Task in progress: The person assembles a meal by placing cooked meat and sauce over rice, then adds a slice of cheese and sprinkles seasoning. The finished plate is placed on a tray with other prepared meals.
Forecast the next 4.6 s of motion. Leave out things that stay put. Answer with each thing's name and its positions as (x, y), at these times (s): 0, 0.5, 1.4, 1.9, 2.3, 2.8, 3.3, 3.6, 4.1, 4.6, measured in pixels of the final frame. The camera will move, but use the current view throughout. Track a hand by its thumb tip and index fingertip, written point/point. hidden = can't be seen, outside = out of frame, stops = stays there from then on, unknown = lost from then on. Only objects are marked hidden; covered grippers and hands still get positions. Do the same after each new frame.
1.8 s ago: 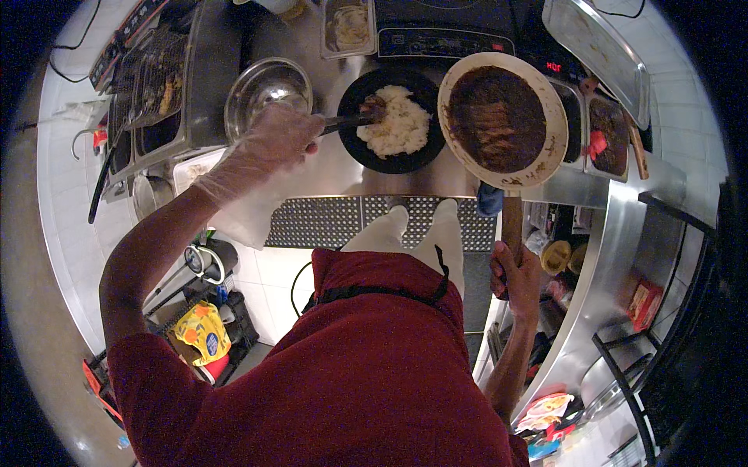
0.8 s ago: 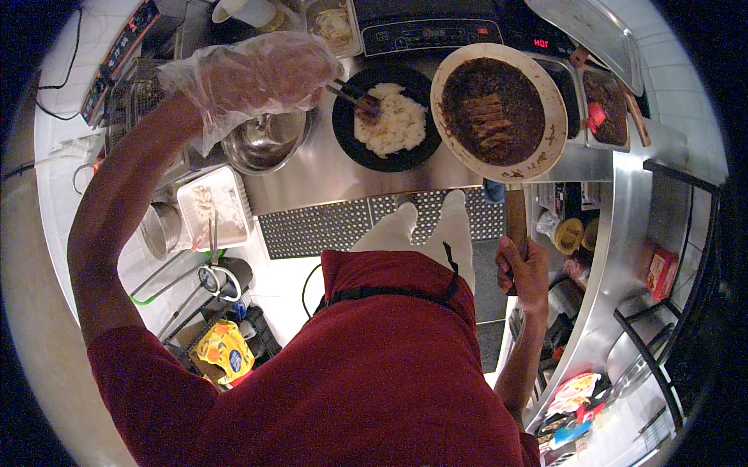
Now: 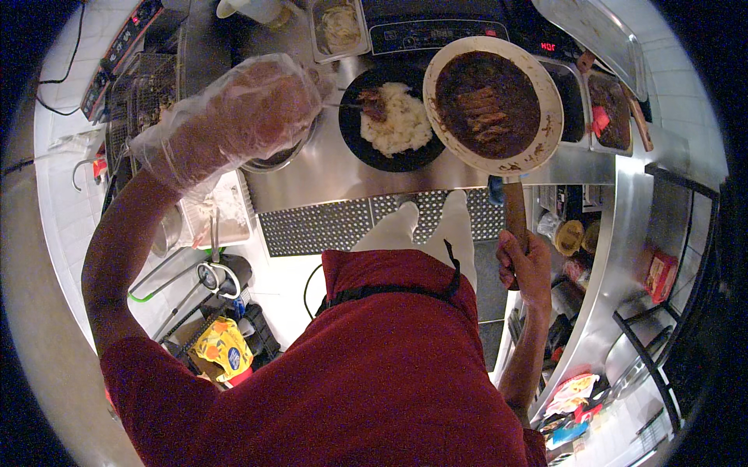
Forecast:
metal tongs: (333, 100) (338, 107) (373, 104) (381, 116) (366, 109) (355, 97) (341, 94) (315, 94) (335, 129) (337, 125)
white frying pan with wooden handle: (493, 106) (498, 108) (465, 101) (457, 99) (452, 99) (453, 98) (455, 98) (480, 103) (515, 113) (505, 111)
sauced meat slice: (476, 96) (476, 96) (476, 96) (476, 96) (426, 81) (421, 78) (420, 68) (373, 75) (373, 118) (373, 113)
left hand: (296, 106)/(325, 87) (300, 132)/(328, 107) (334, 137)/(352, 104) (342, 148)/(363, 108) (336, 135)/(338, 105) (317, 128)/(328, 102) (297, 128)/(313, 96) (266, 138)/(275, 110) (303, 150)/(325, 124) (298, 154)/(315, 136)
right hand: (502, 233)/(504, 248) (502, 235)/(505, 252) (480, 236)/(484, 252) (474, 236)/(478, 249) (471, 237)/(475, 249) (472, 234)/(478, 250) (474, 233)/(481, 251) (490, 234)/(493, 251) (511, 237)/(511, 256) (506, 236)/(504, 255)

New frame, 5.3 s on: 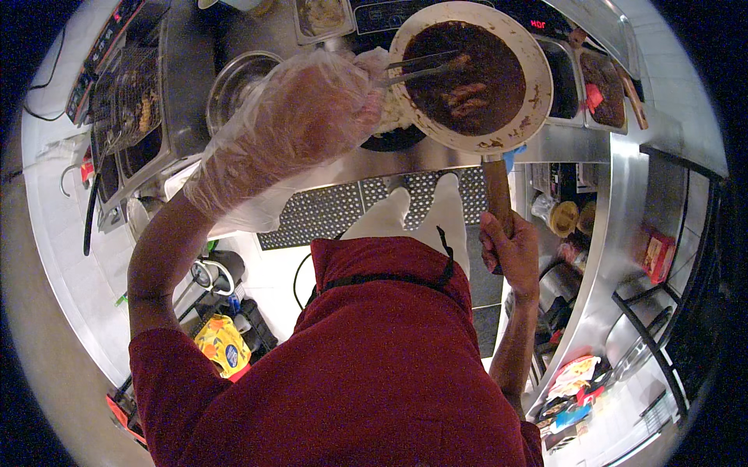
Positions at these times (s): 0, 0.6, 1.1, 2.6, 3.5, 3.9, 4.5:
metal tongs: (397, 72) (318, 73) (341, 120) (341, 83) (336, 120) (345, 93) (404, 124)
white frying pan with wooden handle: (470, 78) (481, 83) (489, 86) (470, 79) (493, 85) (486, 82) (469, 78)
sauced meat slice: (457, 63) (387, 50) (367, 104) stops
sauced meat slice: (464, 92) (464, 92) (464, 92) (427, 71) (372, 111) stops
left hand: (361, 100)/(369, 71) (270, 119)/(281, 81) (302, 152)/(320, 118) (289, 112)/(300, 79) (313, 145)/(318, 127) (297, 128)/(305, 93) (370, 161)/(385, 119)

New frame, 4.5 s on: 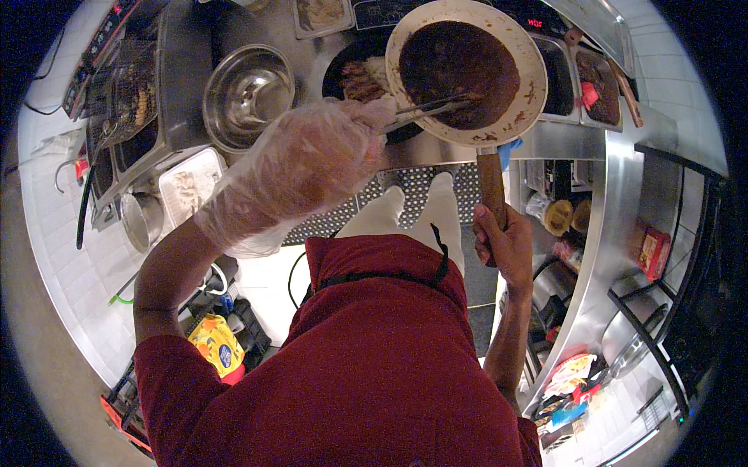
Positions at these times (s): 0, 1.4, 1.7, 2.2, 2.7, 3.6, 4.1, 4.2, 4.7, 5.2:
metal tongs: (403, 117) (325, 108) (389, 116) (373, 103) (333, 128) (329, 137) (319, 93) (319, 74) outside hidden
white frying pan with wooden handle: (466, 74) (481, 72) (466, 68) (462, 67) (485, 74) (474, 40) outside outside outside outside
sauced meat slice: (462, 102) (376, 109) (376, 109) (376, 109) (376, 109) (376, 109) hidden hidden hidden hidden
sauced meat slice: hidden (469, 109) (469, 109) (456, 88) (381, 116) (381, 113) hidden hidden hidden hidden
left hand: (368, 153)/(384, 112) (280, 141)/(295, 102) (338, 144)/(366, 103) (329, 126)/(343, 87) (296, 157)/(299, 135) (303, 163)/(308, 137) (287, 139)/(284, 117) (292, 118)/(284, 91) (355, 27)/(339, 8) (313, 78)/(288, 61)
right hand: (476, 207)/(479, 226) (485, 201)/(488, 220) (479, 203)/(480, 219) (474, 202)/(478, 220) (493, 200)/(494, 220) (496, 170)/(497, 191) (465, 32)/(461, 64) (458, 30)/(455, 62) (428, 28)/(424, 65) (449, 68)/(456, 42)

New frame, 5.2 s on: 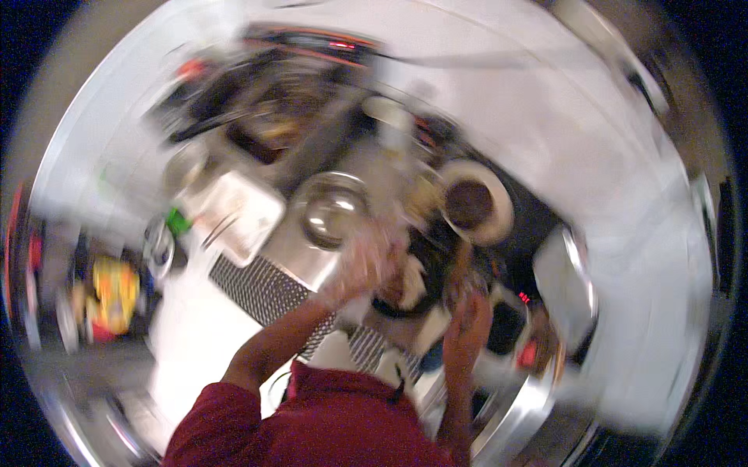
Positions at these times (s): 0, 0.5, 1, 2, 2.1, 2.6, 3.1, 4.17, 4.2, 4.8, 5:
left hand: (390, 246)/(391, 228) (268, 459)/(275, 460) (248, 459)/(250, 456) (109, 454)/(110, 454) (91, 448)/(94, 448) (60, 393)/(62, 390) (59, 377)/(58, 373) (38, 364)/(39, 362) (38, 364)/(39, 361) (38, 356)/(40, 357) (37, 353)/(39, 355)
right hand: (456, 305)/(472, 294) (228, 423)/(226, 416) (170, 360)/(175, 359) (66, 372)/(66, 367) (74, 385)/(73, 381) (93, 393)/(96, 387) (131, 374)/(136, 373) (50, 355)/(47, 347) (50, 355)/(48, 347) (48, 335)/(50, 327) (47, 333)/(48, 326)

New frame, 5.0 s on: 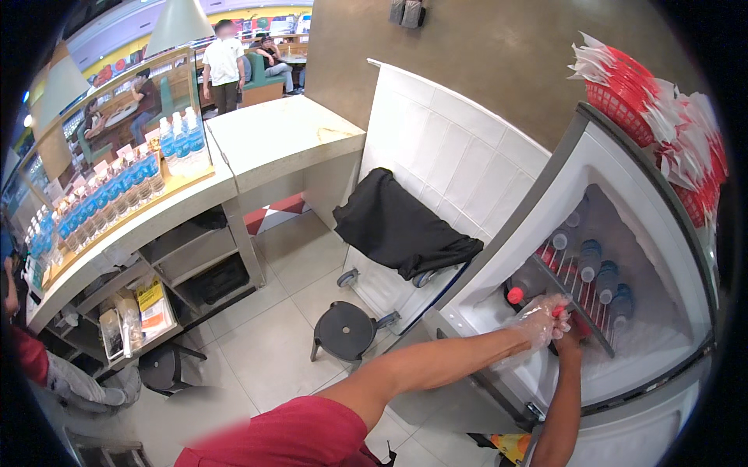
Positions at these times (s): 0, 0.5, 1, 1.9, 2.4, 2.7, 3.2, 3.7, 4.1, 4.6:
gray freezer door with blue sticker: (631, 432) (631, 432) (631, 432) (631, 432) hidden hidden (572, 349) (565, 339) stops
red-capped soda bottle: (567, 304) (559, 304) (560, 304) (554, 298) (550, 287) (550, 287) hidden hidden hidden hidden
left hand: (567, 297)/(559, 309) (559, 297)/(552, 306) (558, 296)/(551, 305) (547, 334)/(550, 345) unknown
right hand: (551, 315)/(551, 315) (546, 317)/(550, 319) (549, 326)/(554, 320) outside outside outside outside unknown

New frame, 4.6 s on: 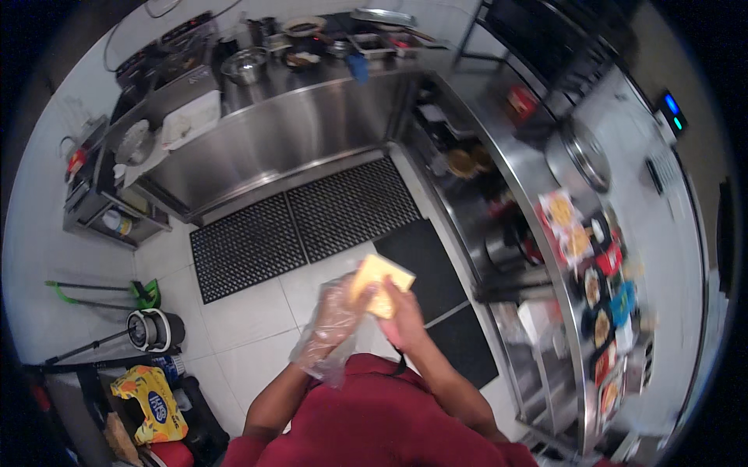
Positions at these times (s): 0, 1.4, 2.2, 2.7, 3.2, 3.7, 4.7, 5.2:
wrapped cheese slice: (381, 286) (129, 251) (120, 276) (126, 282) (87, 271) (111, 205) (129, 175) (115, 175)
blue-handled scissors: hidden hidden hidden hidden hidden (113, 295) (146, 240) (137, 239)
left hand: (373, 285)/(370, 283) (77, 378)/(71, 374) unknown
right hand: (391, 279)/(376, 272) (124, 227)/(116, 234) (122, 250)/(110, 256) (121, 255)/(110, 258) (87, 243)/(78, 249) (115, 171)/(103, 183) (146, 134)/(122, 142) (117, 150)/(107, 166)

